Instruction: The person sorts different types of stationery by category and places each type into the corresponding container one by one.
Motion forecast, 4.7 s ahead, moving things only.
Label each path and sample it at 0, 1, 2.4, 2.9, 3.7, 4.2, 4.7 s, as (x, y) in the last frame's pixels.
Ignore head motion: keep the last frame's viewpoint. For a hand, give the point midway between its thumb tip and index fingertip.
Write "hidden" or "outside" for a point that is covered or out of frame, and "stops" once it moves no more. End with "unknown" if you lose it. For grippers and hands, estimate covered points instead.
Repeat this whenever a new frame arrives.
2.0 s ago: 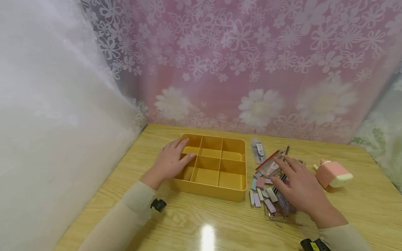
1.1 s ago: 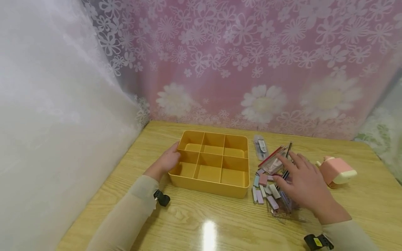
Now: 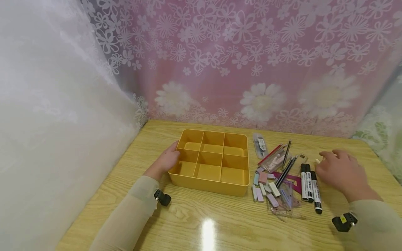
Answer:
pink and cream pencil sharpener: hidden hidden (331, 165) (302, 145) (219, 142) (186, 146) (183, 160)
right hand: (320, 158) (333, 162) (329, 158) (300, 141) (217, 139) (184, 146) (181, 159)

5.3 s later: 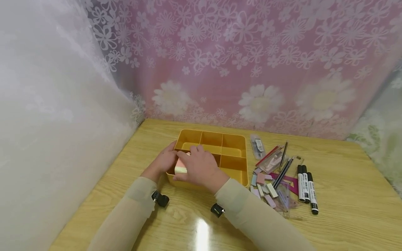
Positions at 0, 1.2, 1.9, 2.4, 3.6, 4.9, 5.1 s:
clear compass case with white label: (258, 146) (258, 146) hidden hidden (252, 140) (254, 123) (250, 123)
right hand: (179, 165) (182, 166) (232, 132) (255, 135) (257, 142) (256, 118) (252, 115)

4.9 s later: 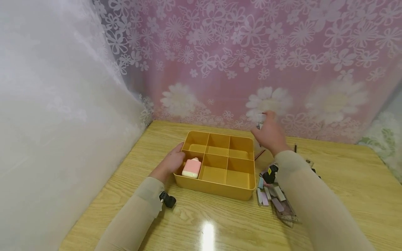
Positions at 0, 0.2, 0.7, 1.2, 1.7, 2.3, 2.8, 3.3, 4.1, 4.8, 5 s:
clear compass case with white label: (261, 125) (257, 125) (239, 128) (218, 130) (205, 133) (200, 139) stops
right hand: (263, 120) (260, 117) (241, 117) (220, 118) (209, 120) (203, 131) (205, 134) (217, 132) (265, 138) (284, 149) (285, 151)

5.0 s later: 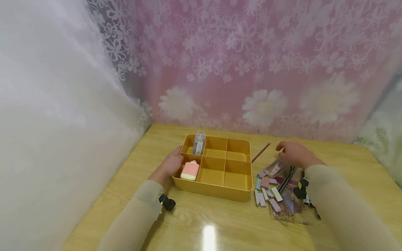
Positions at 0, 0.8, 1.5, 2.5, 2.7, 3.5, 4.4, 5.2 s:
clear pinkish compass case: (275, 167) (277, 168) (282, 166) (254, 132) (236, 130) (199, 137) (199, 142) (199, 142)
right hand: (281, 151) (282, 156) (282, 151) (257, 117) (243, 114) (204, 121) (209, 132) (243, 136)

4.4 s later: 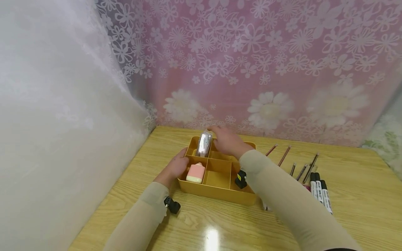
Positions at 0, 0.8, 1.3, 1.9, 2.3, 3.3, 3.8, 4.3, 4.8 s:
red pencil: (270, 151) (270, 151) (270, 151) (264, 160) (266, 168) (271, 155) (265, 138) (242, 130) (221, 137)
right hand: (215, 134) (248, 138) (263, 141) (268, 154) (271, 162) (270, 146) (267, 128) (245, 121) (225, 131)

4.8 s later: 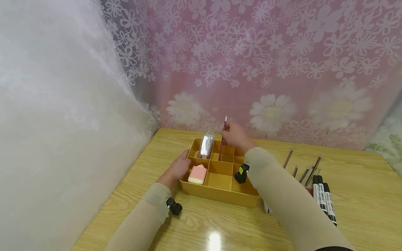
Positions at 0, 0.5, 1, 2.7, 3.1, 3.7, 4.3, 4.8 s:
red pencil: (287, 160) (287, 160) (287, 160) (287, 160) (287, 160) (278, 169) (280, 170) (279, 156)
right hand: (226, 133) (224, 136) (222, 138) (289, 139) (292, 146) (292, 160) (290, 165) (284, 150)

